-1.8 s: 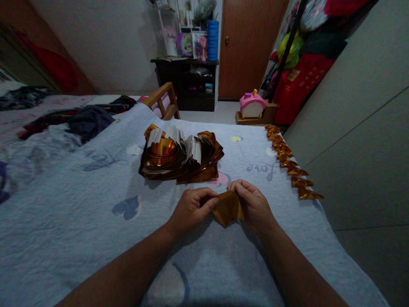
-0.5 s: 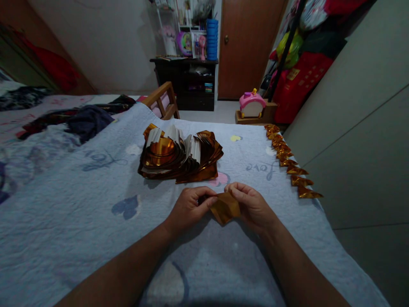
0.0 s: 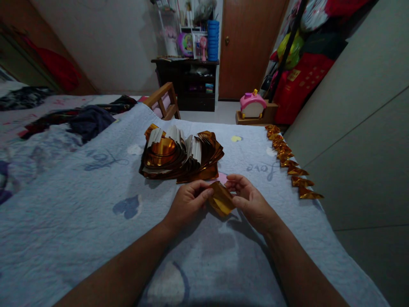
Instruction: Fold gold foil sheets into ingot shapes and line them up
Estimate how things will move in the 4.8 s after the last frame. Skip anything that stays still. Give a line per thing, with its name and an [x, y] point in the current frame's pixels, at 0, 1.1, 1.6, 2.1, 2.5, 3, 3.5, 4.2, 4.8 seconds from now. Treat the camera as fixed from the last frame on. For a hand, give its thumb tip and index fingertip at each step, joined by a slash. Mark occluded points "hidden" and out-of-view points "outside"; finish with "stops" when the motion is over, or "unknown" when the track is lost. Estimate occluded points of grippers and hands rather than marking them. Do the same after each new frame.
gold foil sheet with white back: [221, 200] [219, 192] [218, 203] [219, 197] [219, 198] [218, 198] [216, 197] [217, 197] [217, 188]
left hand: [215, 190]/[215, 193] [201, 199]/[210, 201] [206, 213]/[212, 207] [215, 205]/[215, 212] [212, 204]/[211, 207] [209, 202]/[207, 205] [207, 199]/[203, 192] [207, 199]/[204, 187] [214, 193]/[215, 187]
right hand: [231, 200]/[228, 180] [232, 204]/[224, 203] [233, 209]/[225, 209] [229, 205]/[224, 208] [229, 198]/[228, 203] [231, 200]/[229, 195] [231, 197]/[230, 191] [231, 199]/[231, 198] [228, 192]/[229, 191]

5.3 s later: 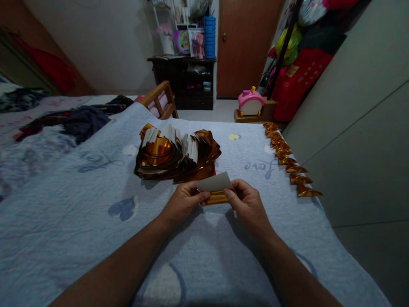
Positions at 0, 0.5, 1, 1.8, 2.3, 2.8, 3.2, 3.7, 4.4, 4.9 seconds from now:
left hand: [212, 195]/[213, 192] [213, 195]/[212, 192] [216, 193]/[217, 186] [205, 192]/[204, 195] [202, 194]/[201, 188] [204, 191]/[206, 194] [203, 193]/[204, 195] [202, 196]/[203, 193] [204, 191]/[202, 189] [206, 186]/[199, 187]
right hand: [224, 191]/[224, 193] [225, 190]/[225, 194] [226, 185]/[228, 192] [223, 190]/[221, 188] [221, 190]/[220, 188] [221, 190]/[221, 187] [221, 188]/[220, 183] [222, 189]/[221, 185] [222, 188]/[221, 181] [221, 190]/[219, 187]

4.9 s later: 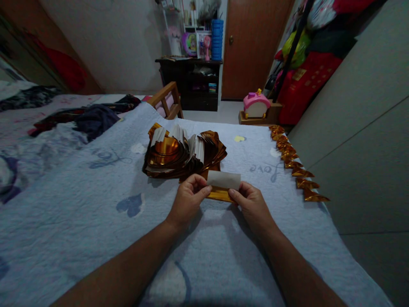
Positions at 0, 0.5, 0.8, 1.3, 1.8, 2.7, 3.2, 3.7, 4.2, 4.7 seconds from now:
gold foil sheet with white back: [222, 186] [221, 186] [221, 191] [220, 192] stops
left hand: [213, 187]/[206, 187] [213, 188]/[209, 184] [211, 195]/[211, 184] [208, 195]/[209, 182] [215, 195]/[217, 196] [213, 208]/[218, 207] [213, 217]/[223, 204] [207, 220]/[218, 208] [208, 219]/[214, 210] [207, 218]/[214, 211]
right hand: [227, 191]/[225, 188] [228, 191]/[224, 188] [230, 195]/[229, 192] [234, 195]/[232, 187] [229, 193]/[227, 196] [229, 194]/[228, 198] [221, 197]/[228, 195] [225, 198]/[230, 195] [237, 199]/[231, 187] [232, 197]/[225, 199]

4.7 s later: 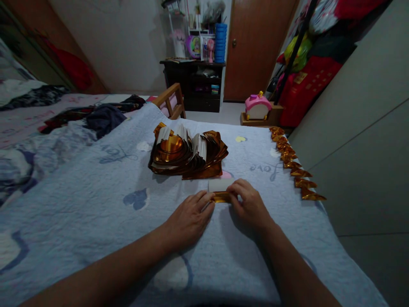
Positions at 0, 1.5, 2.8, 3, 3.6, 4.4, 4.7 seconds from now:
left hand: [208, 213]/[215, 207] [214, 196]/[214, 197] [213, 187]/[210, 187] [212, 186]/[210, 182] [212, 187]/[212, 183] [209, 187]/[212, 187] [203, 185]/[212, 184]
right hand: [232, 193]/[225, 195] [227, 197]/[221, 196] [227, 191]/[226, 188] [229, 192]/[224, 186] [227, 197]/[221, 184] [230, 191]/[222, 191] [226, 194]/[219, 196]

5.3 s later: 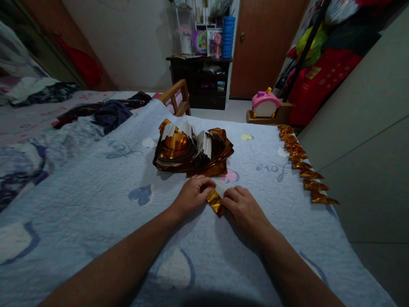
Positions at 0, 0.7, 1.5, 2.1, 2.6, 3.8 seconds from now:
left hand: [211, 188]/[216, 188] [211, 187]/[218, 184] [212, 198]/[216, 201] [216, 202]/[216, 205] [217, 209]/[213, 207] [214, 202]/[211, 206]

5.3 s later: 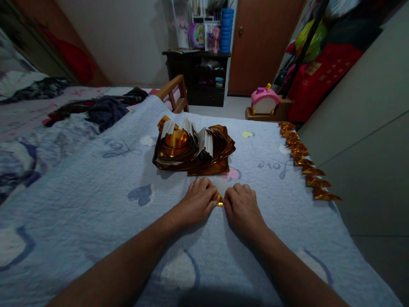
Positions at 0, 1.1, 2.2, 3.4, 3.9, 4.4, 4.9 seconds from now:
gold foil sheet with white back: [220, 194] [221, 193] [222, 192] [229, 197] [226, 203] stops
left hand: [215, 200]/[214, 202] [215, 200]/[214, 203] [217, 204]/[223, 178] [224, 196]/[226, 182] [224, 193]/[223, 187] [219, 195]/[223, 191] [220, 196]/[225, 192]
right hand: [225, 198]/[226, 201] [229, 201]/[228, 186] [227, 200]/[230, 192] [231, 191]/[232, 181] [232, 191]/[227, 188] [235, 191]/[231, 191] [233, 189]/[230, 191]

